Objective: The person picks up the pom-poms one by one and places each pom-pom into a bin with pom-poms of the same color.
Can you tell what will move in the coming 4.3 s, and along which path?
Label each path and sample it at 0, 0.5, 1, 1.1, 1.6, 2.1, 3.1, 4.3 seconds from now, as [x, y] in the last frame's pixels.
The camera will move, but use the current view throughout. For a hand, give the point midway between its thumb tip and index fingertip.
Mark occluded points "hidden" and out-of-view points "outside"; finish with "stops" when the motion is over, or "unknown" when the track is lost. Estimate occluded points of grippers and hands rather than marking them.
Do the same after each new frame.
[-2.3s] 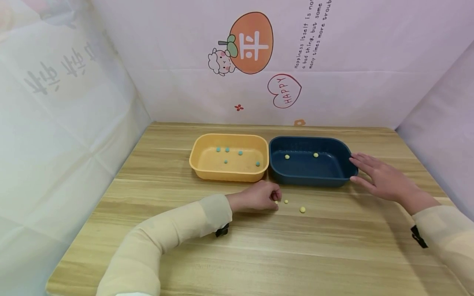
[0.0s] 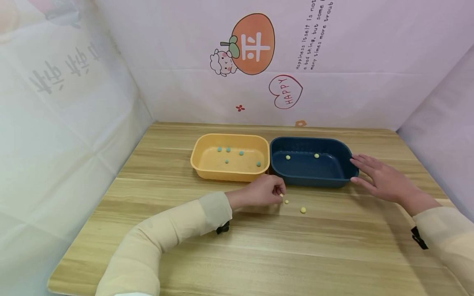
small yellow pom-pom: [281, 195] [286, 186] [291, 176] [292, 174] [297, 159] [302, 150] [306, 151] [306, 164]
left hand: [287, 197] [292, 188] [297, 178] [299, 175] [304, 161] [308, 151] stops

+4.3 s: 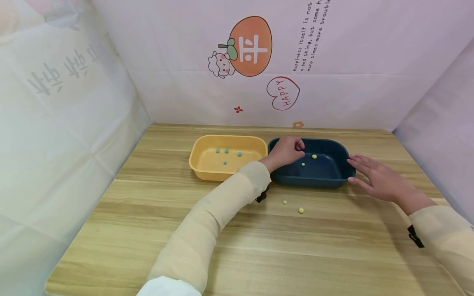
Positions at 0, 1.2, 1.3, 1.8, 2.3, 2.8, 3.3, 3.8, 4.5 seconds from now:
left hand: [308, 151] [294, 158] [294, 160] [294, 172] [293, 188] [294, 200] [294, 202] stops

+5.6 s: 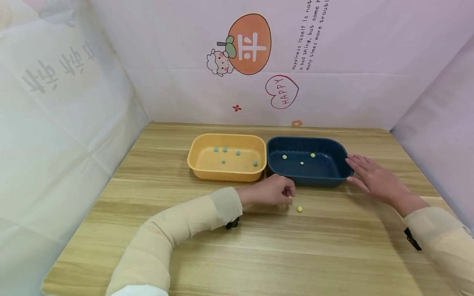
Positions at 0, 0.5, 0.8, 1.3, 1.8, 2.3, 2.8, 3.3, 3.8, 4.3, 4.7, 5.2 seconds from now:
small yellow pom-pom: [290, 197] [293, 190] [295, 184] [297, 169] [300, 157] [301, 151] [300, 151] [300, 151] [286, 170] stops
left hand: [296, 199] [299, 192] [302, 185] [305, 171] [307, 158] [307, 153] [306, 152] [307, 152] [305, 150] [304, 151] [303, 157] [308, 173]

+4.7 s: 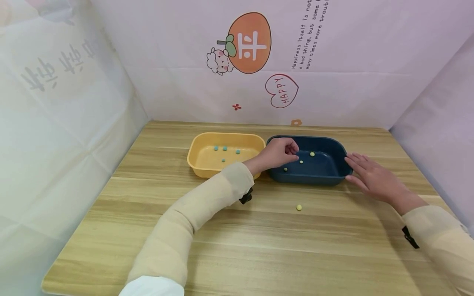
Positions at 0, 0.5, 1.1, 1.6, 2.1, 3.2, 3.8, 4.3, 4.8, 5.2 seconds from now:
larger yellow pom-pom: [299, 207] [299, 207] [299, 207] [299, 207] [300, 207] [301, 207] [307, 203] [312, 185] [309, 167] [308, 159]
left hand: [303, 156] [308, 171] [311, 192] [311, 205] [307, 207] [307, 209] [313, 206] [318, 188] [315, 169] [314, 161]

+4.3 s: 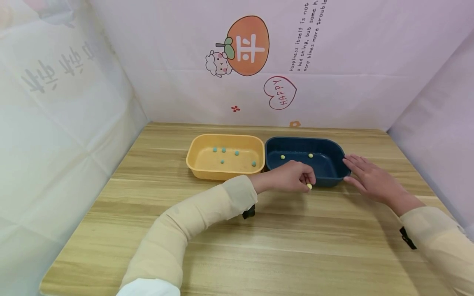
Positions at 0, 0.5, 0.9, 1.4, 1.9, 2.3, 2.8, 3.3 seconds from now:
larger yellow pom-pom: [310, 186] [307, 168] [306, 160] [299, 155] [298, 156] [298, 157] [298, 165] [298, 165]
left hand: [316, 188] [313, 170] [312, 162] [306, 156] stops

